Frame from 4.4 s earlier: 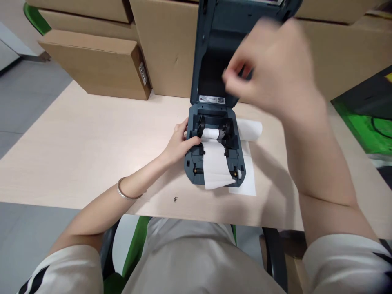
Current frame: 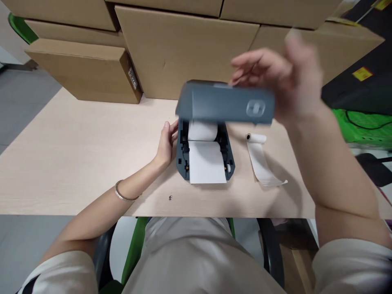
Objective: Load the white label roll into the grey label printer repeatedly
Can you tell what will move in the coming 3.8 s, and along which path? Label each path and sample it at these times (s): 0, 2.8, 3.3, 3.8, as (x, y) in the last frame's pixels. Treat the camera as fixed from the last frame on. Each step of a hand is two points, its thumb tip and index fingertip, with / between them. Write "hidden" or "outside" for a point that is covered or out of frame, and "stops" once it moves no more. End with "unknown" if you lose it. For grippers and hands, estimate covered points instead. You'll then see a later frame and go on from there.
grey label printer lid: (224, 100) (204, 137) (207, 99) (211, 54)
left hand: (169, 118)/(188, 118) (179, 120)/(193, 121) (190, 129)/(183, 117) (187, 138)/(187, 113)
right hand: (231, 84)/(217, 63) (220, 179)/(208, 145) unknown

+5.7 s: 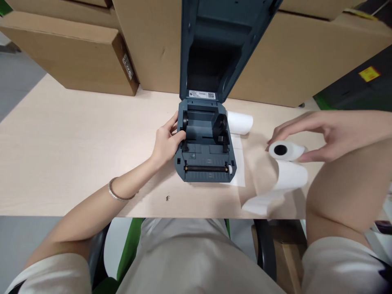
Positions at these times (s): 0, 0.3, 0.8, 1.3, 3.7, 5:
grey label printer lid: (220, 45) (220, 45) (220, 45) (220, 45) (235, 61) hidden
small white paper roll: (285, 151) (205, 119) (195, 122) (202, 129) stops
left hand: (183, 137)/(188, 110) (184, 137)/(187, 109) (189, 132)/(191, 116) (185, 137)/(187, 110) (166, 110)/(185, 114) (192, 125)/(182, 111)
right hand: (274, 143)/(270, 137) (210, 125)/(204, 119) (200, 112)/(201, 125) (211, 168)/(207, 167) (295, 37)/(237, 51) unknown

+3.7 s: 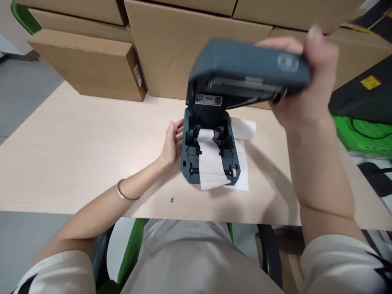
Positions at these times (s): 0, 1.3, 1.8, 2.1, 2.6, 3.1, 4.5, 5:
grey label printer lid: (239, 73) hidden (227, 53) stops
small white paper roll: (206, 134) (206, 134) (206, 134) (229, 135) (271, 137) (260, 141) (262, 147) (262, 147)
large white label roll: (243, 129) (243, 129) (243, 129) (243, 129) (243, 129) (243, 129) hidden (221, 120)
left hand: (173, 115)/(190, 119) (197, 129)/(187, 116) (196, 139)/(184, 114) (191, 137)/(188, 118) stops

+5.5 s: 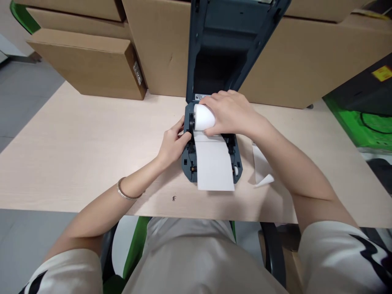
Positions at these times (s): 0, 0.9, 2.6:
grey label printer lid: (230, 45) (230, 45) (216, 139)
large white label roll: (209, 118) (209, 128) (209, 128)
left hand: (188, 136)/(192, 115) (189, 136)/(194, 116) (181, 116)/(196, 116)
right hand: (204, 131)/(198, 109) (198, 198)/(193, 157) (223, 185)/(213, 142)

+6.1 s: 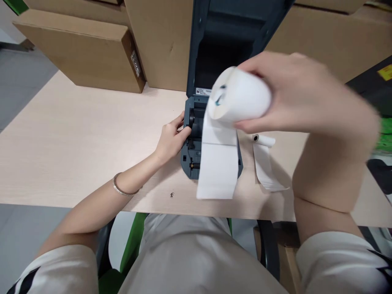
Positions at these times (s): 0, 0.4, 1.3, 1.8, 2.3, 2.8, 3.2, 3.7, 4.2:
grey label printer lid: (233, 39) (233, 39) (233, 39) (233, 39) (233, 39) (233, 39) (233, 39) (244, 45) (255, 51)
small white paper roll: (264, 140) (264, 140) (284, 146) (206, 121) (207, 119) (210, 126) stops
large white label roll: (239, 96) (252, 121) stops
left hand: (190, 130)/(195, 111) (188, 130)/(197, 114) (189, 131)/(198, 116) (188, 131)/(197, 114) (189, 131)/(196, 113) (190, 131)/(195, 112) (196, 128)/(190, 113) (191, 113)/(197, 119) (179, 108)/(196, 113)
right hand: (232, 121)/(227, 84) (248, 134)/(242, 117) (274, 152)/(267, 143) (202, 117)/(203, 119) (213, 137)/(208, 139) (212, 172)/(197, 158) (216, 185)/(197, 173) unknown

